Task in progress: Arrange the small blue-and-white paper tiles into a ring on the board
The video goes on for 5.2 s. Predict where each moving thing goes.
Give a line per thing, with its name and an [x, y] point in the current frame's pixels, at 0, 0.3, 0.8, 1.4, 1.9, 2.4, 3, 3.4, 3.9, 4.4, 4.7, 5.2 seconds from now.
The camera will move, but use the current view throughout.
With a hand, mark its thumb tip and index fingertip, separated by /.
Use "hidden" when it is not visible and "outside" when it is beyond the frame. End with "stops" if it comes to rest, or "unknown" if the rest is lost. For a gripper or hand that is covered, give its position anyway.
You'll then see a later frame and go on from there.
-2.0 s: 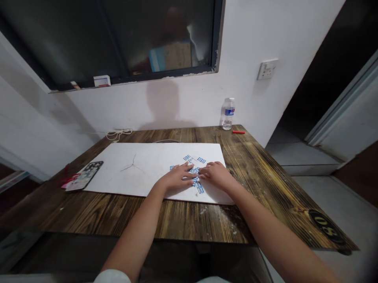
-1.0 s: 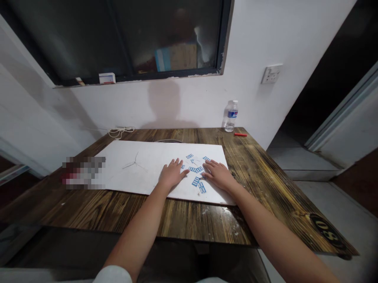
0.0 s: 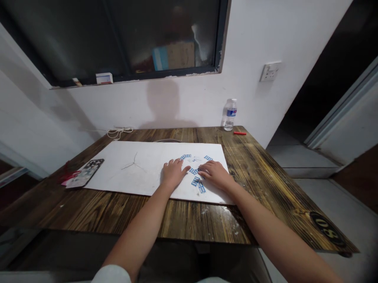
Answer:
blue-and-white paper tile: hidden hidden hidden [185, 174] [185, 175] [187, 185] stops
left hand: [190, 167]/[185, 161] [195, 171]/[193, 161] [192, 166]/[189, 164] [184, 163]/[184, 158] [185, 173]/[182, 160] [186, 189]/[187, 164] [172, 166]/[176, 163] [180, 171]/[185, 171] [168, 169]/[172, 169] [166, 168]/[172, 166] [168, 167]/[170, 161] [164, 169]/[167, 168]
right hand: [199, 172]/[199, 171] [198, 174]/[196, 166] [199, 172]/[200, 167] [199, 171]/[201, 163] [196, 183]/[191, 172] [195, 185]/[191, 174] [197, 180]/[195, 168] [200, 175]/[201, 169] stops

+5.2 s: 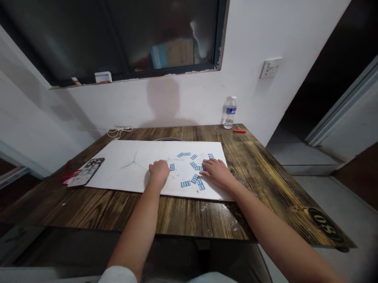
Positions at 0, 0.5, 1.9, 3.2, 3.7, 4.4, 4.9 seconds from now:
blue-and-white paper tile: [185, 184] [185, 184] [185, 184] [186, 184] [186, 186] [189, 194] [179, 187]
blue-and-white paper tile: [172, 167] [171, 167] [164, 164] stops
left hand: [164, 168]/[167, 166] [169, 168]/[171, 168] [178, 176]/[183, 172] [184, 192]/[189, 185] [185, 196]/[185, 184] [186, 196]/[185, 196] [179, 187]/[181, 184]
right hand: [200, 173]/[202, 168] [200, 173]/[202, 168] [204, 168]/[201, 167] [213, 166]/[210, 161] [210, 165]/[209, 158] [209, 166]/[207, 160] unknown

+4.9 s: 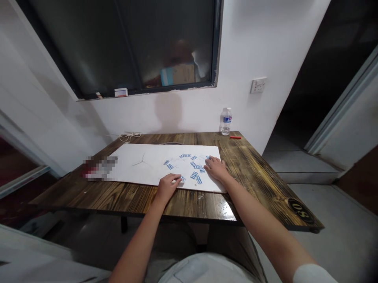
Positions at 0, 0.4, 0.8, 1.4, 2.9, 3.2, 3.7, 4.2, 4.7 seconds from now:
blue-and-white paper tile: [181, 179] [173, 176] [175, 179] [177, 182] stops
blue-and-white paper tile: [198, 180] [198, 180] [197, 180] [198, 180] [197, 179] [196, 179] [196, 179] [196, 175] [196, 170]
left hand: [181, 179]/[182, 177] [175, 177]/[171, 171] [178, 178]/[175, 177] [178, 180]/[177, 181] stops

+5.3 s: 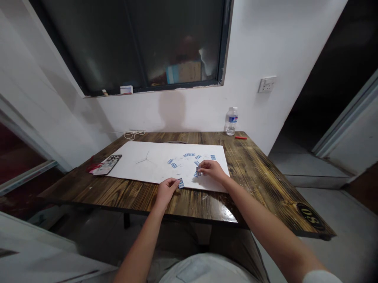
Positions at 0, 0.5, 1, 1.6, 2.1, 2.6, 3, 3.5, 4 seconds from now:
blue-and-white paper tile: [198, 171] [196, 173] [194, 175] [192, 177] [190, 180] [186, 187] [185, 186] [185, 185] [185, 182]
right hand: [197, 171]/[199, 169] [195, 173]/[197, 172] [193, 175]/[196, 174] [191, 177]/[194, 176] [188, 180]/[192, 179] [184, 185]/[186, 183] [183, 184]/[185, 179] [182, 183]/[186, 182] [183, 179]/[187, 180]

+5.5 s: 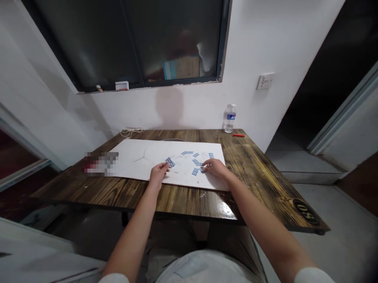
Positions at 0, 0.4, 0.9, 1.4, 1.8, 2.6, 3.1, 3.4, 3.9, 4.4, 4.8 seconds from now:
blue-and-white paper tile: [203, 168] [202, 169] [203, 168] [203, 167] [204, 163] [200, 163] [198, 162] [197, 161] [195, 159] [194, 158] [192, 158]
right hand: [203, 170]/[201, 167] [203, 174]/[202, 168] [204, 173]/[204, 168] [203, 173]/[205, 169] [203, 163]/[203, 164] [200, 162]/[201, 163] [198, 160]/[200, 162] [198, 159]/[199, 161] [195, 157]/[197, 160] [193, 157]/[195, 159] [192, 156]/[194, 159]

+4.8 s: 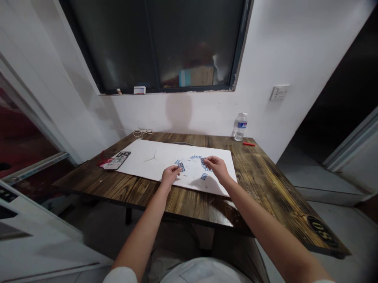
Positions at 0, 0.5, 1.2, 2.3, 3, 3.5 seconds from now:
blue-and-white paper tile: [203, 161] [200, 161] [193, 163] [184, 166] stops
right hand: [203, 160]/[205, 162] [200, 160]/[201, 162] [192, 161]/[194, 164] [184, 166]/[184, 168] [183, 167]/[184, 165] [184, 167]/[184, 170]

